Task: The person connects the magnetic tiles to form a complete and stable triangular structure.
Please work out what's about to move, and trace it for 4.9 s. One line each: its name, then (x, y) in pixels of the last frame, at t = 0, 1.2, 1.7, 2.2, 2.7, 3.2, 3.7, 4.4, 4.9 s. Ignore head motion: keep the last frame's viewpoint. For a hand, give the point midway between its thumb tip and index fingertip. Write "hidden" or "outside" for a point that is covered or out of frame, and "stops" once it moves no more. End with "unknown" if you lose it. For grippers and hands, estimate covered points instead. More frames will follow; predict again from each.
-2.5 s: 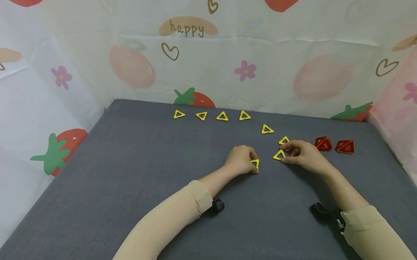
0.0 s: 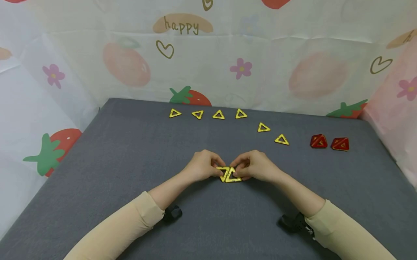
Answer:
yellow triangular magnetic tile: (281, 140) (281, 140) (281, 140) (281, 140) (281, 140) (281, 140) (282, 140) (279, 141) (264, 148)
left hand: (221, 168) (226, 171) stops
right hand: (228, 168) (228, 171) (229, 171) (229, 169) (249, 146) (272, 129) (272, 134) (272, 137) (260, 145)

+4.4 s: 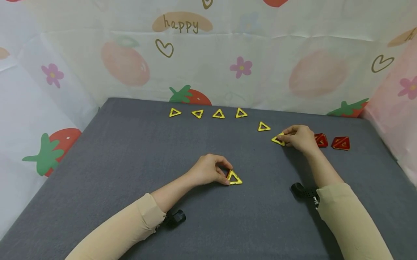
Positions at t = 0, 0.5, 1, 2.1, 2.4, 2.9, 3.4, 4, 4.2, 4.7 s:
yellow triangular magnetic tile: (279, 140) (264, 147) (251, 157) (239, 171) (239, 172) (238, 174) stops
right hand: (272, 136) (260, 144) (247, 151) (235, 166) (234, 168) stops

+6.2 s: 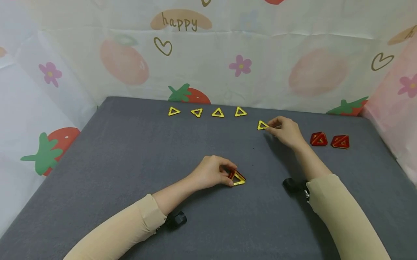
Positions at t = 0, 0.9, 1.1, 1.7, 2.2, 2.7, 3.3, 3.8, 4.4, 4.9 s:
yellow triangular magnetic tile: (263, 126) (264, 125) (264, 126) (263, 127) (261, 133) (253, 150) (252, 163) (245, 176) (239, 178) (236, 178)
right hand: (260, 127) (256, 126) (256, 126) (258, 123) (255, 129) (246, 151) (245, 163) (239, 174) (237, 178) (235, 177)

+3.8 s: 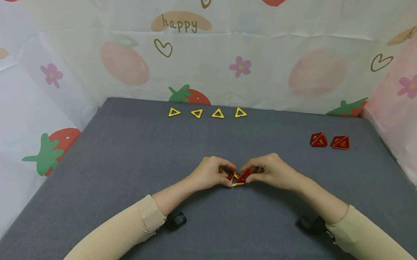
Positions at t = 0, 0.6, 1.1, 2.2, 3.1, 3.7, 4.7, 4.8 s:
yellow triangular magnetic tile: (231, 176) (231, 176) (231, 177) (232, 179) (236, 176) (279, 152) (319, 155) (319, 156)
yellow triangular magnetic tile: (244, 176) (238, 179) (235, 179) (236, 181) (240, 178) (284, 154) (324, 158) (324, 158)
left hand: (231, 173) (231, 173) (231, 173) (231, 172) (229, 169) (208, 173) (207, 174) unknown
right hand: (239, 174) (237, 178) (235, 177) (234, 176) (235, 171) (277, 149) (315, 151) (315, 151)

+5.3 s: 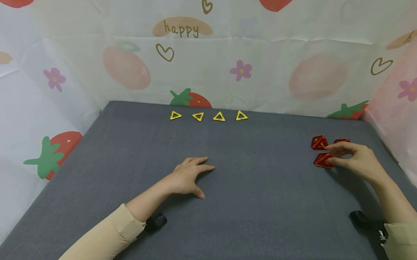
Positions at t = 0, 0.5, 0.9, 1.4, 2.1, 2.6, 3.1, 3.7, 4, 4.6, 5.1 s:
yellow triangular magnetic tile: (242, 116) (242, 116) (242, 116) (242, 116) (240, 115) (241, 118) (240, 119) (246, 122) (245, 131) (246, 154) (245, 165)
yellow triangular magnetic tile: (219, 117) (219, 117) (219, 117) (219, 117) (220, 117) (222, 124) (221, 129) (223, 141) (221, 147) (232, 166) (235, 173)
left hand: (208, 178) (202, 156) (180, 125) (201, 115) (217, 115) (220, 122) (220, 128) (219, 138) (218, 144) (228, 161) (229, 168)
right hand: (316, 152) (303, 136) (267, 124) (245, 113) (236, 115) (236, 118) (239, 120) (242, 121) (241, 129) (240, 150) (240, 159)

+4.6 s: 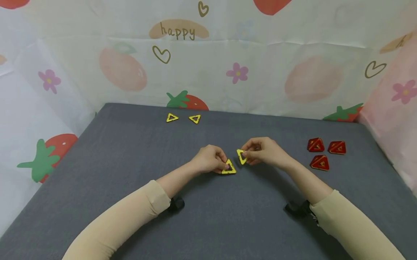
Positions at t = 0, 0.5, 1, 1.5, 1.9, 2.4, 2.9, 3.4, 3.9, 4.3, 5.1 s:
yellow triangular magnetic tile: (242, 156) (242, 167) (240, 172) stops
yellow triangular magnetic tile: (229, 168) (231, 175) (231, 179) stops
left hand: (224, 164) (226, 170) (224, 173) (225, 173) (224, 174) (224, 174) (225, 174) (223, 172) (195, 124) (193, 120) (196, 123)
right hand: (237, 152) (237, 162) (235, 167) (235, 168) (234, 169) (234, 171) stops

